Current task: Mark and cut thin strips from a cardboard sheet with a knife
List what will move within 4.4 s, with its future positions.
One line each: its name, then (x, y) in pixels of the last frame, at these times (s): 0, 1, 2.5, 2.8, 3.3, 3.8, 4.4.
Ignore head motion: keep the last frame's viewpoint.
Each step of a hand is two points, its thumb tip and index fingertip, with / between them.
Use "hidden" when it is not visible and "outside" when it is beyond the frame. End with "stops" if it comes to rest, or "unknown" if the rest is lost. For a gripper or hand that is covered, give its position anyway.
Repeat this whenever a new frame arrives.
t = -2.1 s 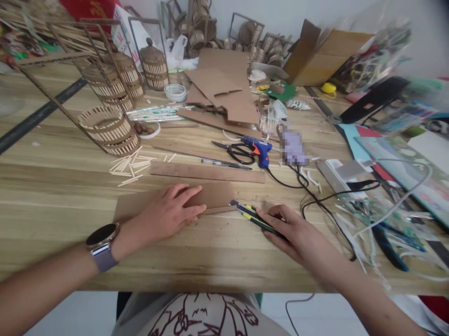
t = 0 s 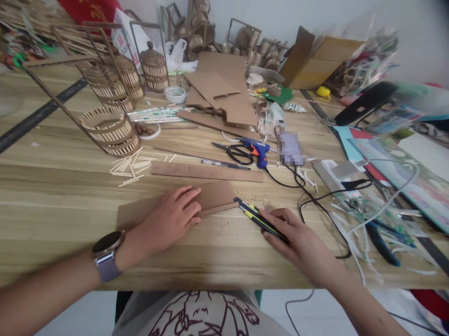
yellow and black utility knife: (261, 220) (258, 222) (242, 231) (238, 233) (218, 252) (199, 262) (189, 268)
rectangular cardboard sheet: (177, 205) (190, 211) (175, 230) (175, 230) (174, 227) (174, 229) (178, 226)
thin cardboard strip: (202, 213) (202, 221) (180, 239) (178, 235) stops
left hand: (198, 215)/(194, 215) (208, 219)/(202, 215) (224, 210)/(236, 199) stops
right hand: (268, 229)/(256, 211) (264, 230)/(253, 211) (250, 242)/(244, 221) (247, 244)/(241, 223) (228, 261)/(221, 239) (210, 275)/(202, 253) (201, 282)/(191, 257)

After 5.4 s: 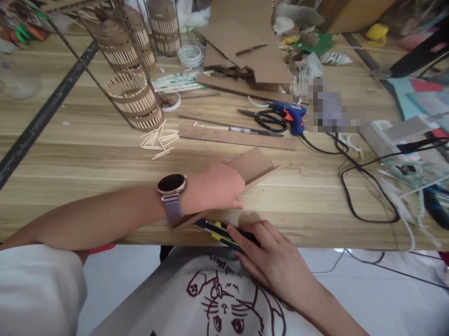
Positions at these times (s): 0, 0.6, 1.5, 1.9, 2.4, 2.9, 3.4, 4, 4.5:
yellow and black utility knife: (226, 235) (242, 223) (218, 236) (213, 238) (211, 238) (209, 239) (207, 239) (204, 239) (206, 244)
left hand: (241, 204)/(228, 192) (237, 198)/(222, 196) (235, 194)/(240, 192) (236, 194)/(241, 194) (236, 195)/(239, 194) (234, 194)/(240, 193) (236, 194)/(239, 192) (235, 195)/(241, 194) (230, 200)/(226, 189)
right hand: (240, 246)/(228, 227) (250, 237)/(243, 215) (226, 246)/(217, 226) (224, 246)/(214, 228) (222, 245)/(213, 229) (220, 249)/(210, 229) (224, 247)/(209, 229) (223, 249)/(206, 233) (228, 249)/(208, 238)

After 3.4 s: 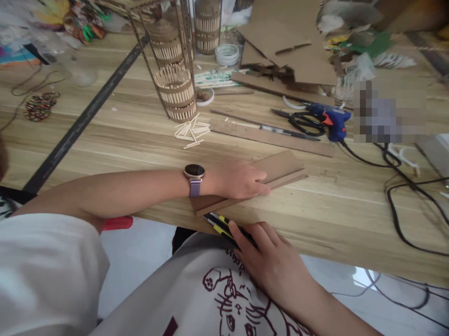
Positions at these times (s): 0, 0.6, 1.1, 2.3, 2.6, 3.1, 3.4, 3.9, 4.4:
yellow and black utility knife: (229, 231) (227, 231) (231, 238) (382, 133) (351, 137) (340, 142) (351, 131) (361, 145) (359, 142)
rectangular cardboard sheet: (248, 183) (249, 182) (249, 179) (270, 186) (267, 183) stops
thin cardboard strip: (251, 195) (251, 195) (251, 195) (278, 132) (269, 122) (265, 129) (261, 120) stops
wide cardboard straightedge strip: (270, 138) (270, 138) (270, 138) (270, 138) (270, 137) (270, 138) (276, 140) (283, 178) (267, 163)
left hand: (261, 193)/(264, 192) (260, 194)/(265, 194) (255, 198)/(250, 187) (258, 196)/(265, 174) (243, 143)/(245, 134) (248, 134)/(244, 134) (249, 136)/(229, 140) (240, 178)/(237, 171) (235, 183)/(239, 164)
right hand: (246, 242)/(231, 222) (245, 244)/(228, 225) (250, 246)/(230, 231) (336, 141)/(343, 137) (324, 154)/(319, 145) (313, 154)/(320, 143) (326, 146)/(333, 140) (339, 142)/(336, 139) (290, 188)/(289, 169)

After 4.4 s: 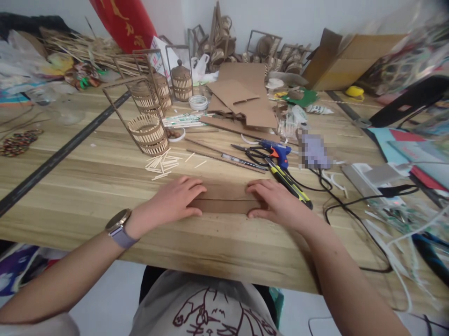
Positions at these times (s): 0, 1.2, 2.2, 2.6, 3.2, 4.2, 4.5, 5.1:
left hand: (200, 211)/(204, 192) (182, 202)/(193, 193) (182, 200)/(193, 194) (181, 201)/(194, 194) (181, 200)/(193, 195) (179, 199)/(192, 192) (176, 200)/(191, 192) (174, 201)/(186, 196)
right hand: (247, 213)/(245, 196) (253, 202)/(249, 202) (268, 205)/(258, 196) stops

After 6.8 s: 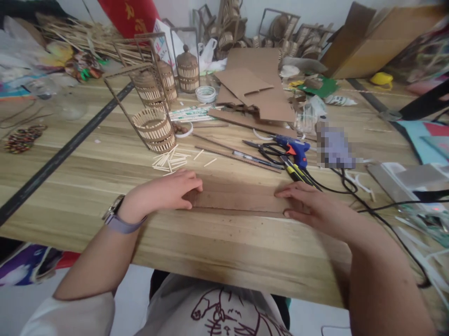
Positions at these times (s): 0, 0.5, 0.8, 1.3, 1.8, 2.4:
left hand: (187, 204)/(197, 197) (188, 204)/(201, 196) (187, 204)/(201, 196) (189, 204)/(205, 195) (203, 200)/(227, 202) (224, 199)/(257, 203)

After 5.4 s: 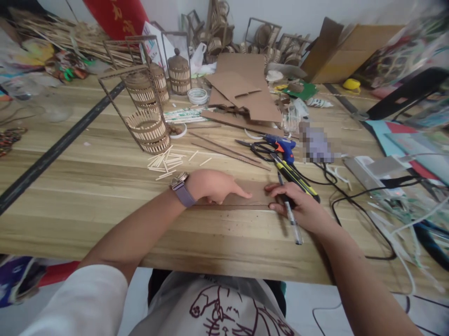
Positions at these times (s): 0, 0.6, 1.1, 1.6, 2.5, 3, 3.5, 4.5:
left hand: (217, 198)/(251, 197) (216, 202)/(246, 197) (210, 204)/(245, 199) (210, 204)/(245, 199) (210, 203)/(245, 199) (221, 201)/(245, 200) (220, 206)/(245, 200) (220, 206)/(246, 200)

